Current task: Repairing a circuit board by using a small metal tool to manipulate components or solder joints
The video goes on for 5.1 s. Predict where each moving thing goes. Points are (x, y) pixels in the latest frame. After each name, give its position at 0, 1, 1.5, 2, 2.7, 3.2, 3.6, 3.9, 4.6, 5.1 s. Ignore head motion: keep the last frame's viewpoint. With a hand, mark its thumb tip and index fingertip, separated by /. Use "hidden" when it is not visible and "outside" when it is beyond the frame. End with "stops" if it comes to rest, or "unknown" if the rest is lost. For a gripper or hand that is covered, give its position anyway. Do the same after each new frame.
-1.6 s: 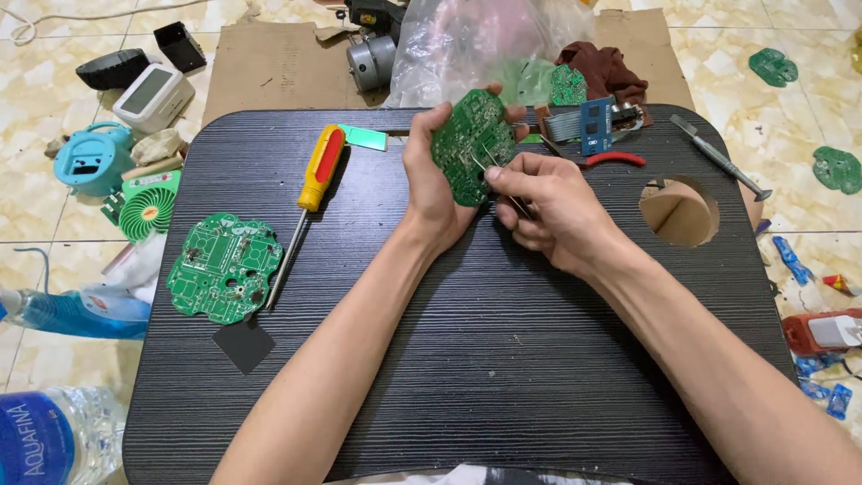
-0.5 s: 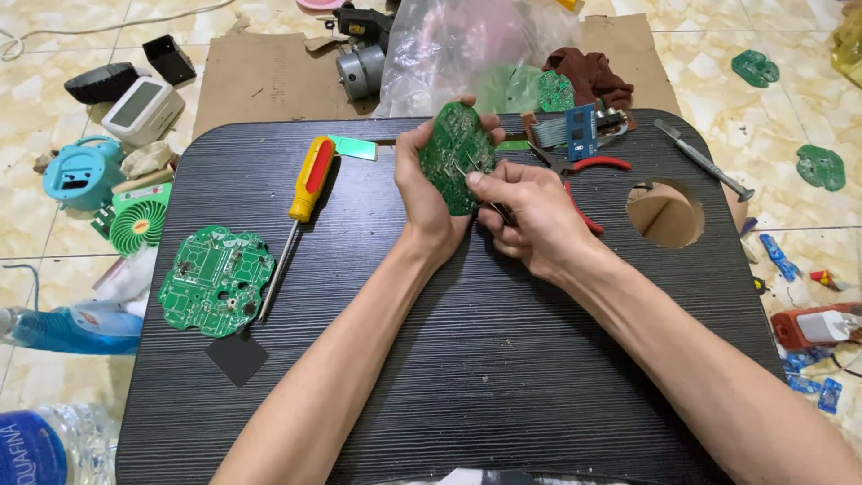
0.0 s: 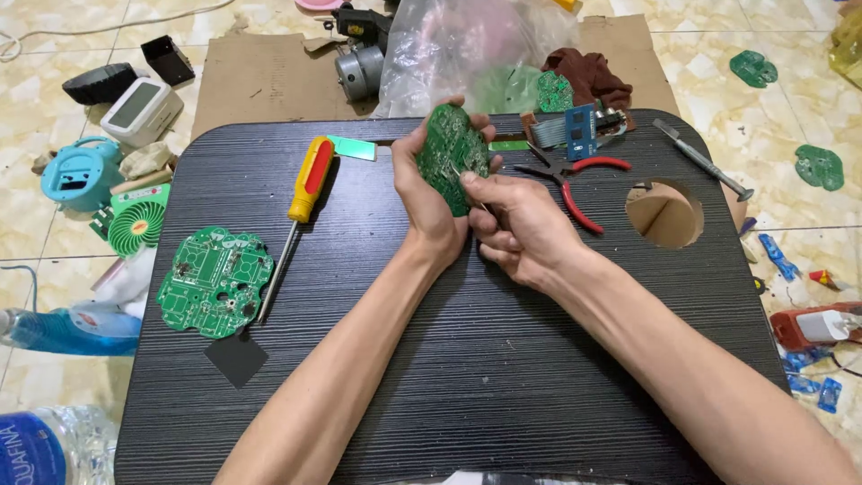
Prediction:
small metal tweezers: (473, 198) (475, 192) (479, 192) (478, 185) (473, 190) (469, 187) (485, 166) (481, 171) (486, 188) (477, 174)
left hand: (418, 129)/(459, 102) (413, 123)/(462, 100) (412, 124)/(464, 98) (414, 120)/(465, 96) (418, 128)/(465, 96) (410, 119)/(457, 92) (426, 112)/(489, 107) (424, 103)/(488, 96) (414, 115)/(465, 90) (419, 115)/(472, 94)
right hand: (461, 172)/(479, 193) (466, 191)/(471, 192) (469, 186)/(473, 187) (469, 181)/(489, 189) (467, 185)/(481, 193) (461, 164)/(472, 187) (482, 157)/(500, 175) (476, 170)/(495, 186) (469, 166)/(488, 192) (469, 163)/(484, 190)

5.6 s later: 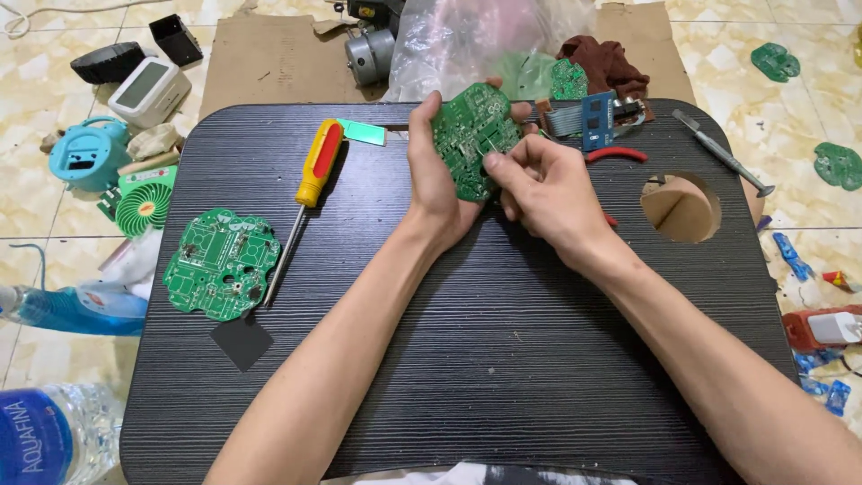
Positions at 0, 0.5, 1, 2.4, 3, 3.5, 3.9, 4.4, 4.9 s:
green scalloped circuit board: (474, 139) (478, 143) (478, 142) (460, 140) (441, 127) (453, 130) (457, 133) (460, 135) (471, 129)
small metal tweezers: (496, 159) (501, 158) (489, 162) (494, 162) (494, 204) (494, 210) (518, 159) (498, 158) (515, 155)
left hand: (434, 97)/(498, 85) (448, 95)/(516, 91) (445, 102)/(513, 89) (422, 109)/(476, 84) (390, 96)/(458, 76) (411, 98)/(459, 76) (417, 93)/(477, 87) (420, 97)/(474, 88) (480, 103)/(474, 100)
right hand: (486, 154)/(508, 178) (490, 162)/(513, 180) (485, 161)/(507, 184) (481, 161)/(502, 179) (502, 212)/(504, 200) (502, 215)/(502, 203) (520, 170)/(518, 168) (501, 161)/(496, 159) (504, 160)/(509, 150)

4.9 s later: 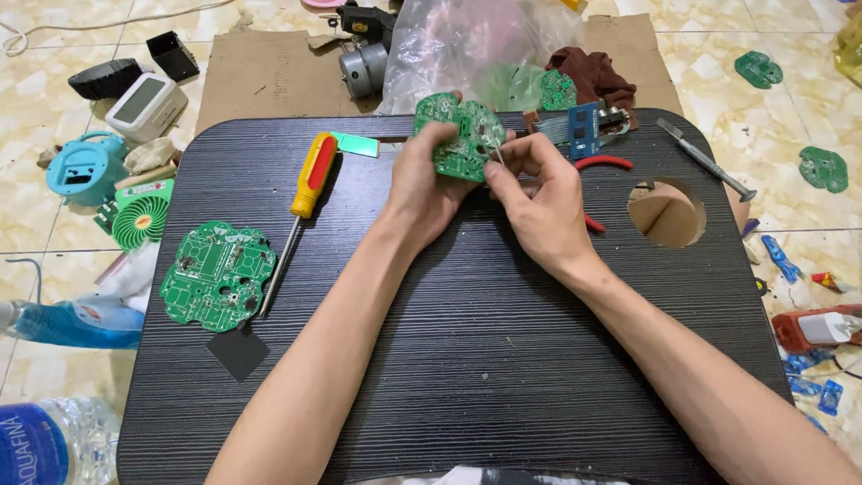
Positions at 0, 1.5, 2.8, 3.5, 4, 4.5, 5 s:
green scalloped circuit board: (459, 136) (467, 129) (469, 125) (467, 110) (468, 108) (473, 112) (474, 114)
small metal tweezers: (501, 160) (516, 149) (521, 143) (500, 163) (501, 166) (504, 163) (500, 171)
left hand: (466, 112)/(462, 109) (481, 130)/(469, 123) (445, 99)/(468, 106) (447, 98)/(468, 107) (449, 96)/(471, 106) (453, 109)/(474, 125) (457, 126)/(473, 149)
right hand: (490, 165)/(496, 156) (505, 153)/(511, 143) (508, 151)/(516, 131) (492, 160)/(495, 168) (493, 159)/(499, 165) (494, 155)/(501, 165) (491, 157)/(500, 173)

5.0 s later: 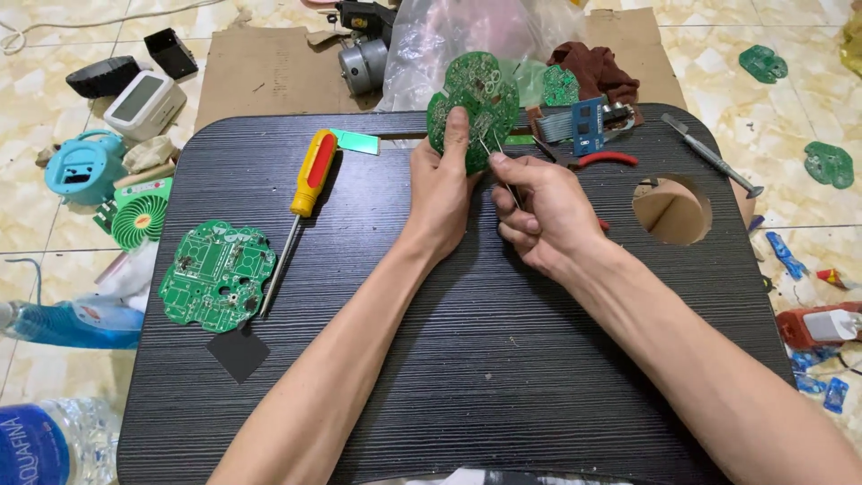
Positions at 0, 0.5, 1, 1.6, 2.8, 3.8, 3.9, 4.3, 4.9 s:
green scalloped circuit board: (474, 110) (473, 108) (470, 107) (476, 116) (475, 116) (476, 140) (476, 142) (480, 144) (481, 152)
small metal tweezers: (501, 168) (489, 177) (496, 172) (504, 153) (505, 151) (494, 166) stops
left hand: (457, 123)/(473, 146) (450, 119)/(471, 156) (457, 101)/(479, 135) (461, 112)/(477, 135) (461, 101)/(469, 111) (457, 107)/(456, 104) (458, 108)/(454, 104) (467, 111)/(448, 95) (474, 116)/(464, 109)
right hand: (491, 154)/(501, 170) (480, 154)/(490, 176) (487, 151)/(495, 172) (495, 160)/(509, 171) (497, 158)/(507, 170) (490, 174)/(500, 184) (489, 174)/(499, 184) (486, 170)/(520, 185) (483, 177)/(515, 188)

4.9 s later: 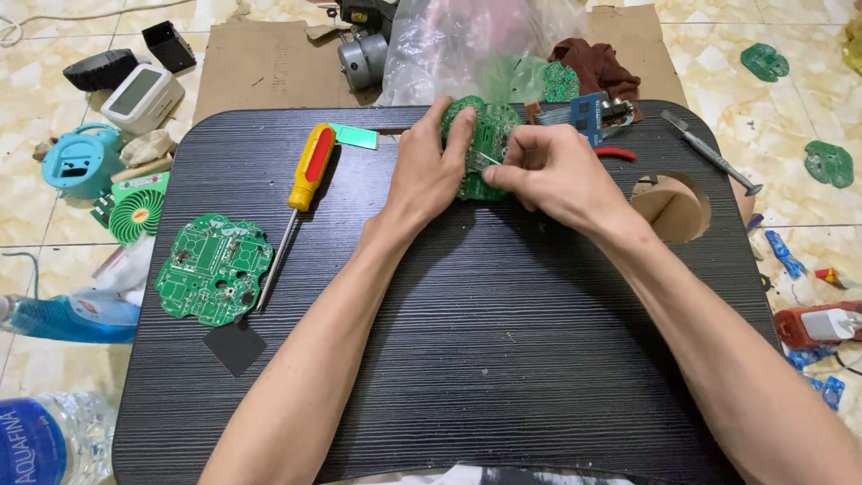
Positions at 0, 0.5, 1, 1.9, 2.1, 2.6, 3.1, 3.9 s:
green scalloped circuit board: (481, 147) (473, 108) (472, 115) (468, 116) (468, 113) (465, 114) (466, 115) (469, 124)
small metal tweezers: (494, 164) (510, 143) (514, 147) (500, 163) (500, 162) (508, 170) (514, 169) (514, 145)
left hand: (473, 111)/(464, 103) (445, 95)/(413, 84) (485, 142)/(462, 120) (486, 139)/(471, 120) (499, 139)/(481, 121) (495, 140)/(481, 123) (493, 137)/(478, 124) (508, 145)/(483, 118)
right hand: (482, 172)/(515, 183) (499, 150)/(513, 165) (504, 156)/(513, 165) (495, 143)/(503, 163) (496, 140)/(489, 155) (495, 138)/(509, 161) (494, 142)/(504, 161) (507, 148)/(518, 161)

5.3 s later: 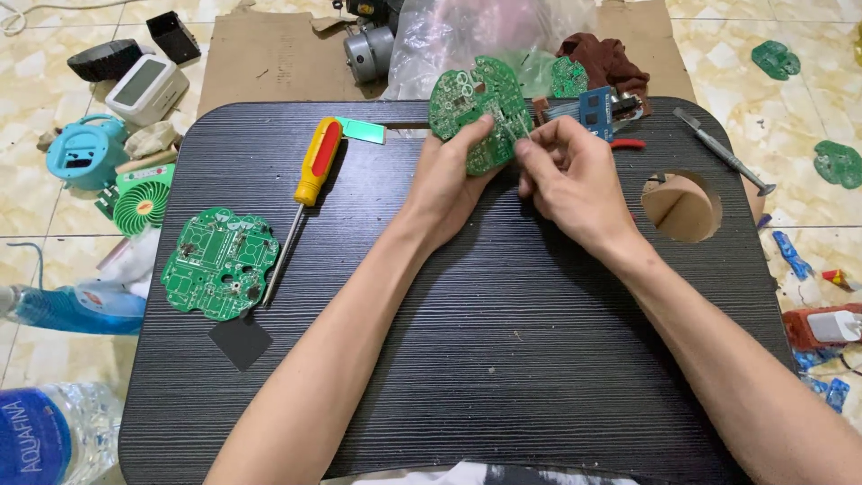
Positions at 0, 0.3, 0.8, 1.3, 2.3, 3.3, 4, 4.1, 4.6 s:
green scalloped circuit board: (480, 115) (480, 110) (482, 115) (484, 125) (488, 128) (490, 122) (492, 132) (490, 118) (479, 120)
small metal tweezers: (527, 137) (528, 126) (523, 144) (508, 153) (499, 158) (503, 156) (499, 163) (503, 164) (517, 167)
left hand: (500, 108)/(493, 104) (499, 109)/(491, 103) (491, 122)/(482, 120) (470, 100)/(441, 85) (476, 101)/(451, 93) (474, 94)/(449, 89) (477, 96)/(452, 97) (467, 84)/(436, 94) (465, 87)/(428, 91)
right hand: (519, 142)/(519, 149) (530, 131)/(530, 131) (522, 153)/(521, 139) (512, 159)/(515, 147) (503, 166)/(503, 160) (502, 161)/(509, 157) (505, 171)/(514, 177) (495, 201)/(493, 206) (506, 172)/(512, 171)

